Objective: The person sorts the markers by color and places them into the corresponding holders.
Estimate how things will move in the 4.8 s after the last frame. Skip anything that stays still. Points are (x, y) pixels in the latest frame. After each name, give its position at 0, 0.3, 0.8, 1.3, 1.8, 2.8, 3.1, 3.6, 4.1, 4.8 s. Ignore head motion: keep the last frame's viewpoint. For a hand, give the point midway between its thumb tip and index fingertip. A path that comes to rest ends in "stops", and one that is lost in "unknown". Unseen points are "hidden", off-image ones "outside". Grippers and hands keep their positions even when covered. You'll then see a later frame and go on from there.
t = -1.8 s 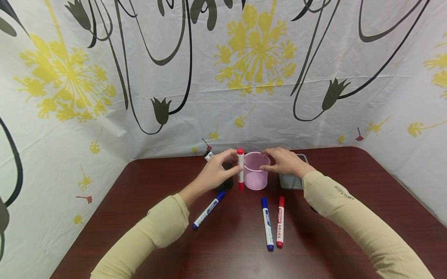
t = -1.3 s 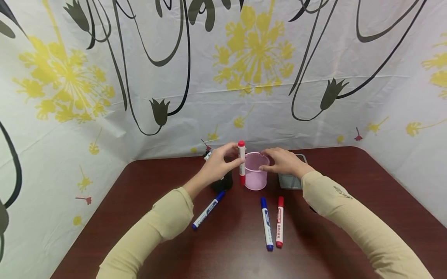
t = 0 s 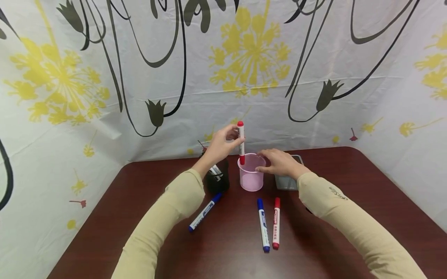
red-capped white marker: (242, 143) (244, 141) (246, 142) (244, 149) (243, 158) (243, 167) stops
left hand: (247, 135) (250, 133) (252, 134) (250, 140) (249, 151) (240, 155) (246, 174) (266, 215) (278, 236) (280, 240)

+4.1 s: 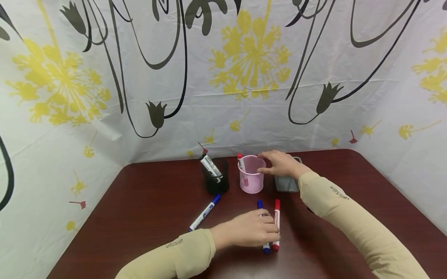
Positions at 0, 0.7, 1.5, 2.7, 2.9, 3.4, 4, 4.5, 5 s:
red-capped white marker: (277, 224) (277, 224) (278, 224) (274, 234) (274, 233) (267, 222) (253, 194) (246, 175) (250, 161)
left hand: (279, 238) (281, 242) (283, 244) (280, 246) (279, 243) (276, 225) (260, 187) (252, 164) (257, 149)

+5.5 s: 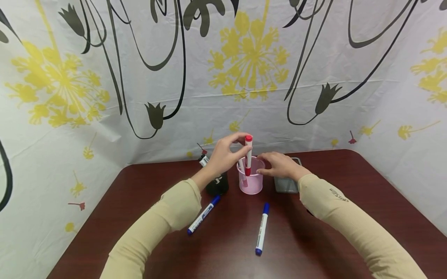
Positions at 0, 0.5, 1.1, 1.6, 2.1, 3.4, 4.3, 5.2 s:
red-capped white marker: (249, 156) (249, 150) (251, 148) (251, 150) (250, 154) (250, 167) (250, 173) (250, 173)
left hand: (256, 143) (256, 137) (258, 134) (258, 137) (257, 141) (256, 155) (252, 155) (238, 179)

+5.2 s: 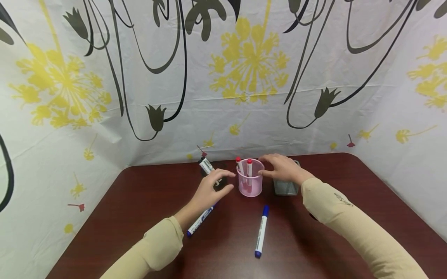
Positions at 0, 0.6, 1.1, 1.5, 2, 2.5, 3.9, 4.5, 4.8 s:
blue-capped white marker: (203, 218) (203, 218) (203, 218) (203, 218) (207, 220) (207, 222) (212, 224) (216, 217) (215, 211)
left hand: (238, 181) (215, 195) (208, 207) (209, 213) (215, 223) (213, 226) (219, 223) (223, 217) (224, 212)
right hand: (263, 167) (271, 165) (282, 163) (290, 165) (295, 168) stops

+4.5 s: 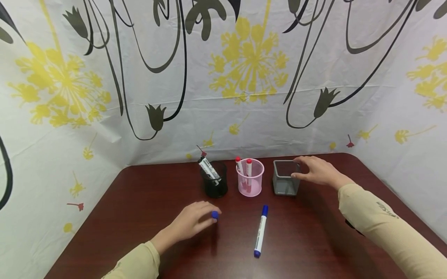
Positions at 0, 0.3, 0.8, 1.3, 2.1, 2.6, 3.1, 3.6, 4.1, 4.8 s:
blue-capped white marker: (215, 215) (215, 210) (218, 209) (224, 207) (233, 199) (235, 194) (241, 191) (246, 188) (254, 187) (262, 183)
left hand: (223, 216) (223, 212) (226, 210) (233, 207) (241, 199) (243, 195) (248, 191) (252, 189) (261, 187) (270, 183)

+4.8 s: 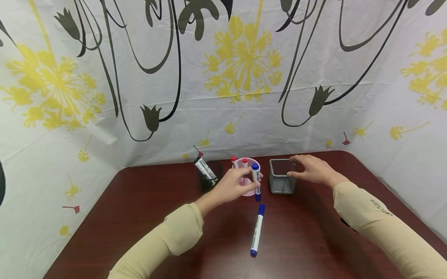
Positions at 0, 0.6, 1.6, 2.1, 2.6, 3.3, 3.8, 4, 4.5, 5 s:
blue-capped white marker: (256, 182) (264, 171) (270, 155) (270, 150) (272, 146) (275, 146) (278, 145) (279, 149) (278, 158) (277, 176)
left hand: (265, 182) (272, 170) (278, 152) (278, 147) (279, 144) (283, 144) (286, 142) (287, 146) (285, 155) (284, 154)

